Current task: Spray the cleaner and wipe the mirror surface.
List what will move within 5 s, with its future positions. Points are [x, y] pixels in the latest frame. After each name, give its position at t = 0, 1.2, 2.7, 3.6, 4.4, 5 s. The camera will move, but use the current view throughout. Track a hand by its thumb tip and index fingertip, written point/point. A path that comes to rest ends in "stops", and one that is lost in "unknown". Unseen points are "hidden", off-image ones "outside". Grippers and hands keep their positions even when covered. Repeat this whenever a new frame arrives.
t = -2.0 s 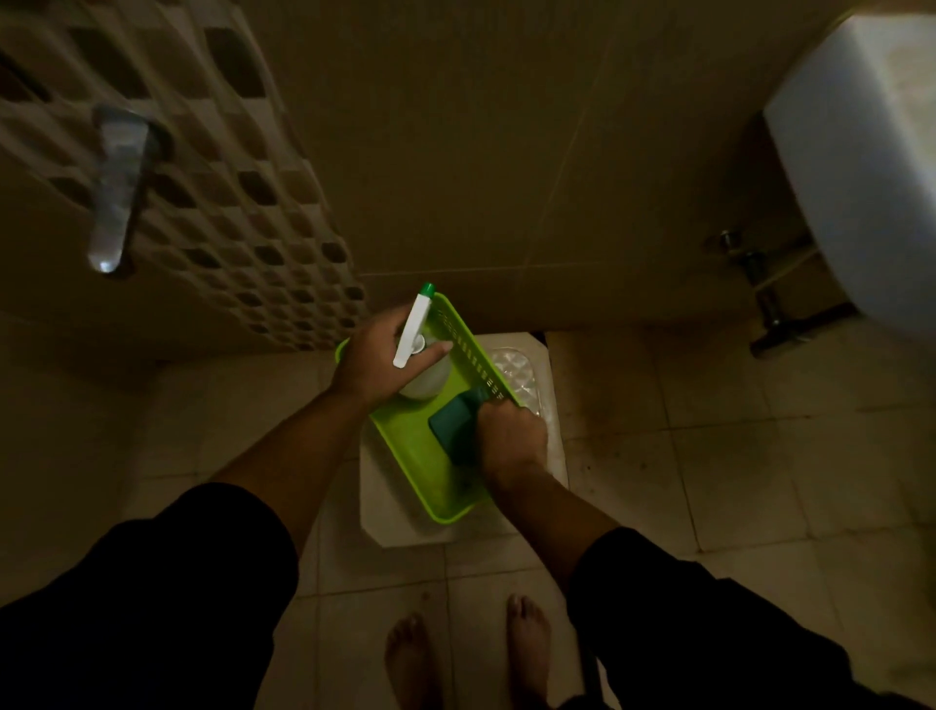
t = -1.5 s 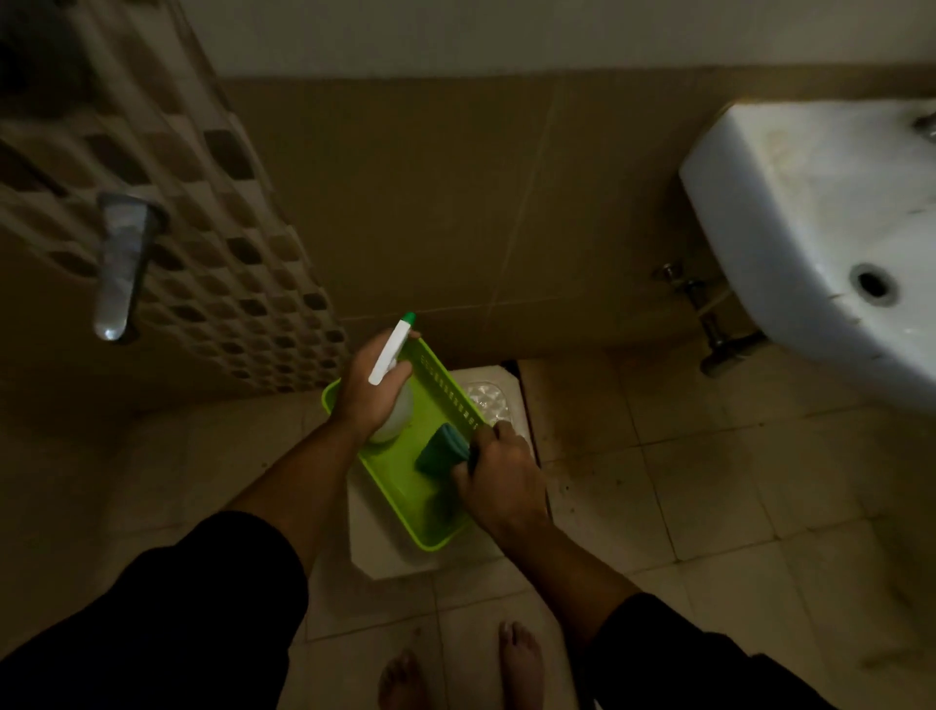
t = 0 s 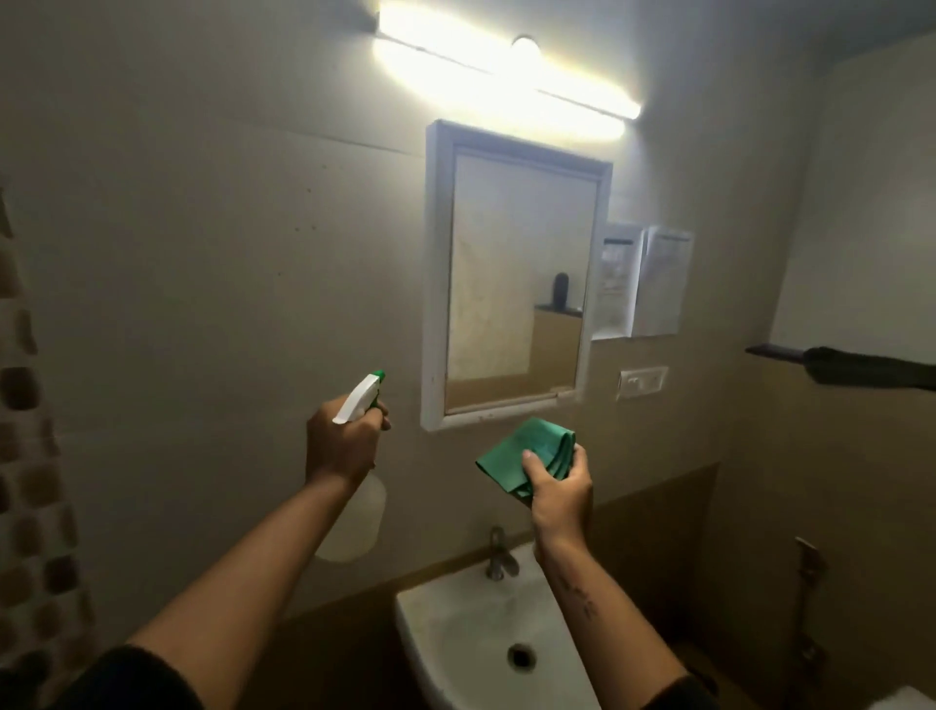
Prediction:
translucent spray bottle with white and green nozzle: [352, 480] [429, 289] [486, 278] [473, 253] [414, 272] [413, 278]
green cloth: [528, 455] [593, 249] [602, 230] [606, 199] [467, 211] [576, 199]
left hand: [373, 418]/[391, 423] [440, 227]/[446, 236] [515, 211]/[520, 225] [487, 195]/[493, 191] [421, 203]/[430, 206] [428, 206]/[433, 212]
right hand: [529, 454]/[546, 445] [603, 246]/[610, 238] [610, 227]/[617, 223] [608, 207]/[609, 199] [464, 236]/[462, 201] [572, 184]/[580, 182]

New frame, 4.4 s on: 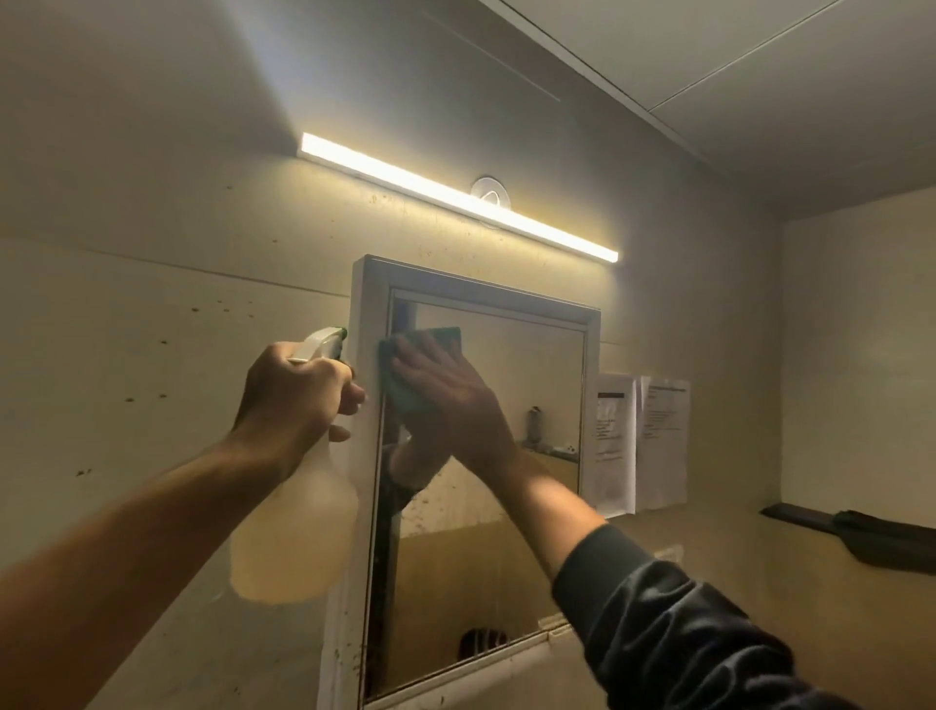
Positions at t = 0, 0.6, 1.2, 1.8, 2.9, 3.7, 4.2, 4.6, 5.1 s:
translucent spray bottle with white and green nozzle: [304, 483] [303, 493] [290, 504] [293, 585] [430, 616] [300, 619] [266, 652] [275, 655] [265, 681]
green cloth: [411, 370] [565, 355] [396, 350] [609, 453] [616, 472] [526, 426] [428, 481] [567, 452] [368, 457]
left hand: [330, 367]/[346, 370] [342, 371]/[352, 378] [333, 385]/[339, 383] [324, 455]/[343, 451] [481, 505]/[472, 476] [342, 506]/[352, 492] [310, 525]/[326, 510] [322, 517]/[337, 509] [305, 525]/[328, 521]
right hand: [405, 406]/[402, 357] [558, 337]/[566, 332] [421, 371]/[404, 330] [616, 452]/[622, 428] [624, 469]/[632, 448] [526, 436]/[547, 407] [430, 508]/[425, 462] [573, 452]/[575, 431] [369, 468]/[378, 431]

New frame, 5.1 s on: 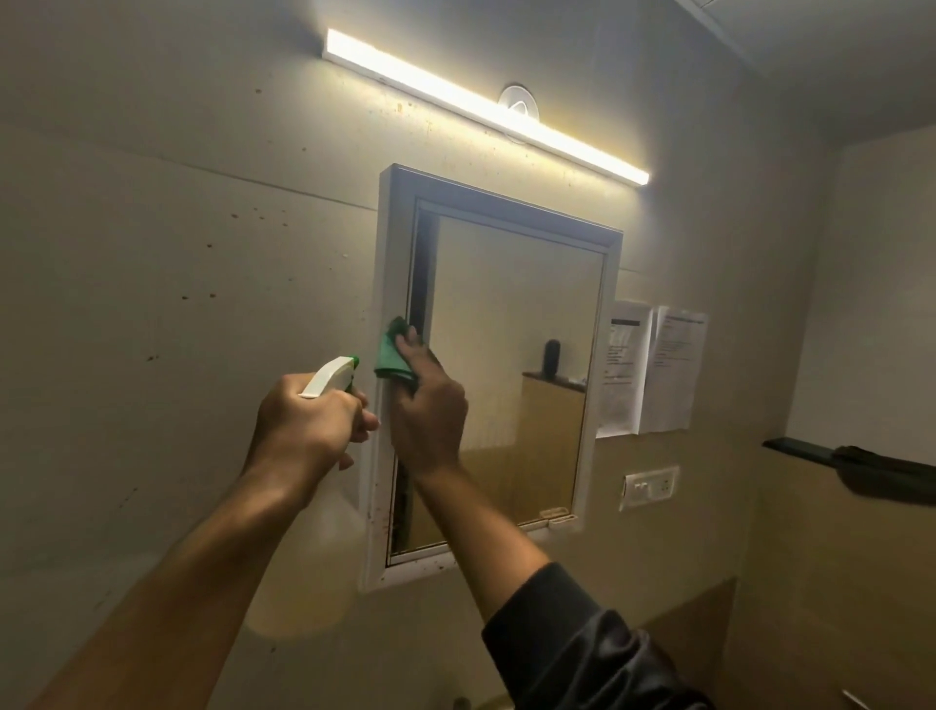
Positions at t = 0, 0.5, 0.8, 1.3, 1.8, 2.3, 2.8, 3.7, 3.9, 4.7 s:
translucent spray bottle with white and green nozzle: [317, 512] [346, 547] [378, 583] [430, 572] [475, 528] [376, 534] [281, 551] [335, 542] [323, 545] [326, 622]
green cloth: [395, 354] [585, 410] [612, 449] [618, 452] [640, 451] [584, 399] [416, 398] [567, 427] [509, 432] [524, 476]
left hand: [344, 401]/[363, 400] [368, 430]/[372, 417] [404, 484]/[413, 475] [460, 482]/[467, 473] [507, 435]/[509, 387] [414, 447]/[413, 435] [315, 455]/[328, 450] [369, 453]/[374, 446] [358, 452]/[364, 445] [364, 519]/[373, 512]
right hand: [396, 364]/[403, 333] [589, 410]/[596, 400] [617, 444]/[622, 435] [625, 451]/[629, 438] [645, 451]/[649, 439] [582, 402]/[589, 391] [410, 405]/[420, 375] [567, 438]/[578, 412] [512, 447]/[526, 414] [534, 474]/[538, 458]

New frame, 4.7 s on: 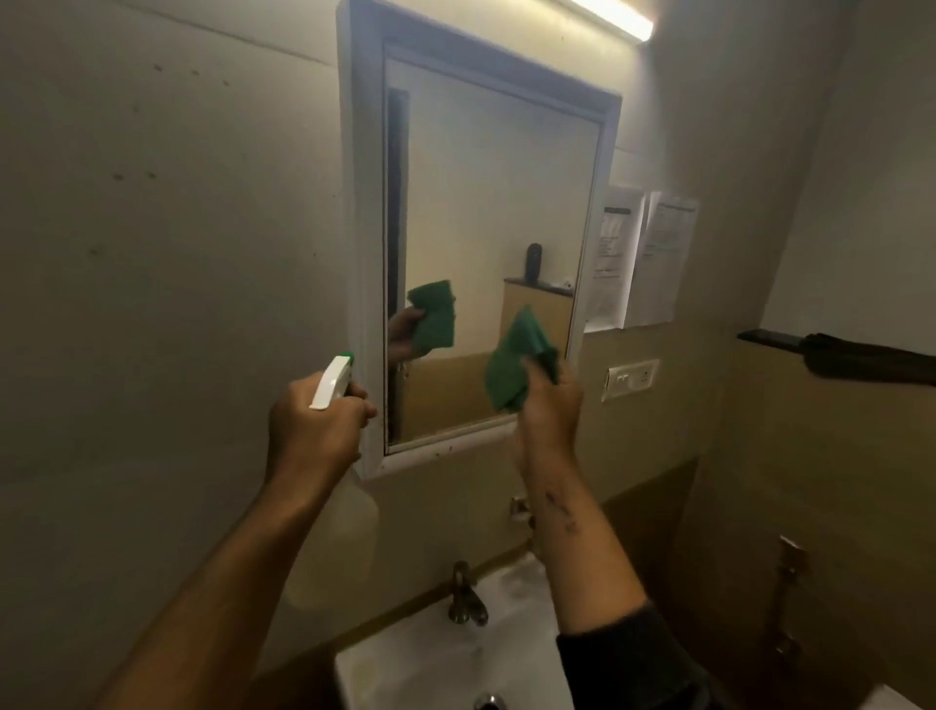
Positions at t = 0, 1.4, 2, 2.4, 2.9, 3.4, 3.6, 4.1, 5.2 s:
translucent spray bottle with white and green nozzle: [333, 498] [467, 502] [297, 531] [284, 549] [313, 544] [305, 540] [320, 544] [293, 556] [272, 562]
green cloth: [519, 359] [622, 402] [505, 374] [397, 386] [431, 443] [533, 426] [569, 389] [476, 345] [550, 410]
left hand: [360, 404]/[369, 398] [489, 414]/[487, 406] [336, 446]/[343, 438] [309, 461]/[321, 450] [342, 460]/[351, 447] [332, 457]/[342, 446] [349, 458]/[357, 450] [321, 466]/[333, 455] [297, 462]/[315, 446]
right hand: [529, 356]/[533, 340] [624, 397]/[629, 389] [496, 392]/[517, 360] [394, 402]/[399, 361] [442, 457]/[415, 437] [535, 436]/[510, 416] [576, 395]/[563, 364] [479, 362]/[496, 325] [555, 419]/[557, 389]

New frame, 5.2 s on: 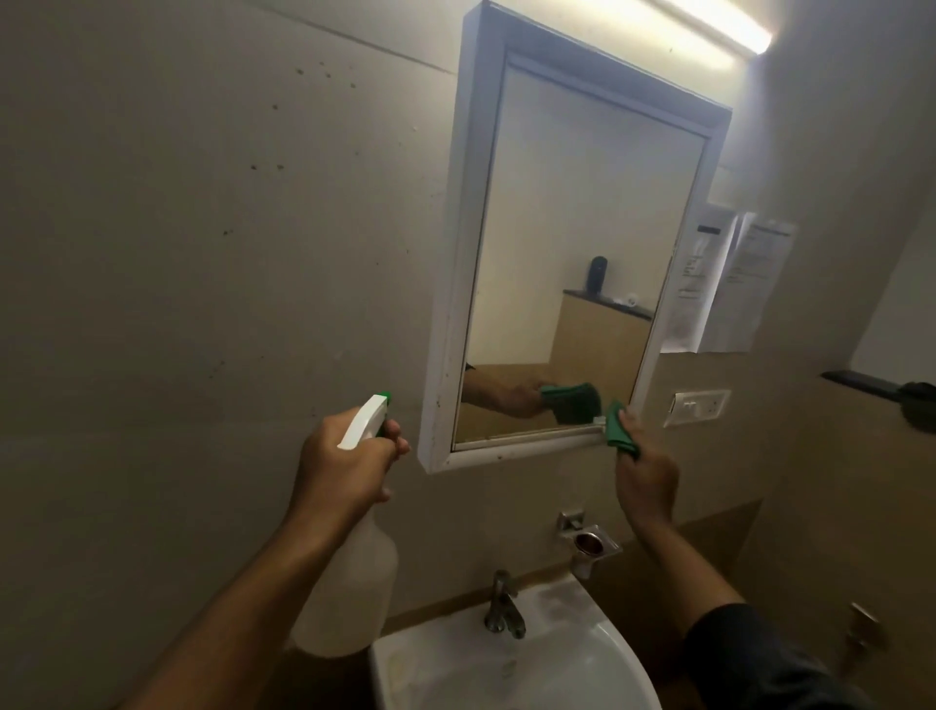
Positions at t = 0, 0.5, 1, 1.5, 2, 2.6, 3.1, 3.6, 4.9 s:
translucent spray bottle with white and green nozzle: [354, 539] [391, 528] [397, 494] [400, 374] [396, 202] [339, 269] [344, 377] [351, 472] [459, 609]
green cloth: [619, 430] [604, 370] [599, 299] [592, 253] [580, 77] [477, 114] [449, 356] [442, 450] [621, 516]
left hand: [383, 448]/[401, 435] [420, 426]/[431, 418] [430, 394]/[447, 390] [442, 260]/[449, 267] [442, 54]/[447, 83] [366, 146]/[387, 159] [371, 290]/[390, 281] [375, 385]/[390, 373] [485, 526]/[500, 521]
right hand: [624, 440]/[628, 410] [599, 381]/[616, 349] [596, 306]/[617, 269] [594, 257]/[614, 222] [585, 82]/[601, 43] [469, 139]/[458, 112] [435, 383]/[428, 352] [427, 490]/[412, 450] [632, 522]/[643, 500]

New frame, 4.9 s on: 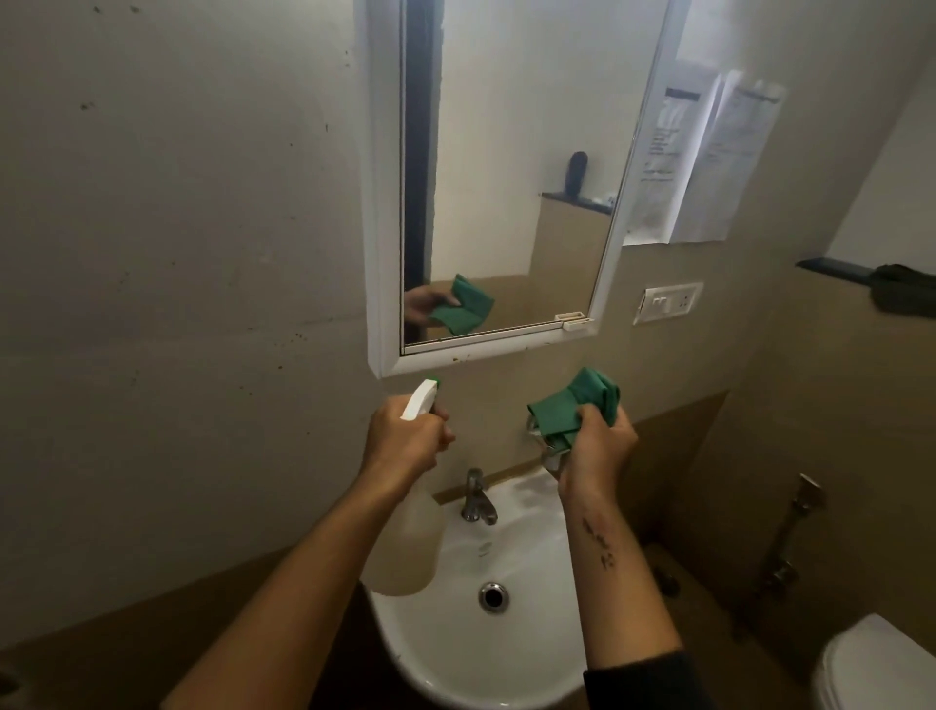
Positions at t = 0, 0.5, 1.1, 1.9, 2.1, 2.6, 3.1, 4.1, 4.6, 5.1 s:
translucent spray bottle with white and green nozzle: [408, 501] [481, 462] [539, 427] [370, 446] [363, 453] [343, 461] [299, 473] [231, 518] [190, 542] [187, 558]
green cloth: [573, 405] [604, 415] [670, 434] [575, 330] [549, 337] [507, 344] [442, 357] [376, 383] [396, 426] [558, 372]
left hand: [432, 424]/[447, 418] [512, 388]/[512, 383] [577, 367]/[575, 364] [398, 376]/[411, 367] [390, 381]/[405, 373] [369, 390]/[385, 379] [323, 394]/[341, 384] [257, 429]/[276, 416] [219, 446]/[239, 433] [217, 457]/[234, 445]
right hand: [584, 410]/[596, 389] [611, 417]/[623, 397] [681, 436]/[694, 413] [568, 337]/[589, 322] [542, 349]/[566, 328] [508, 355]/[526, 328] [442, 378]/[462, 342] [380, 401]/[395, 358] [403, 433]/[399, 401] [582, 339]/[574, 356]

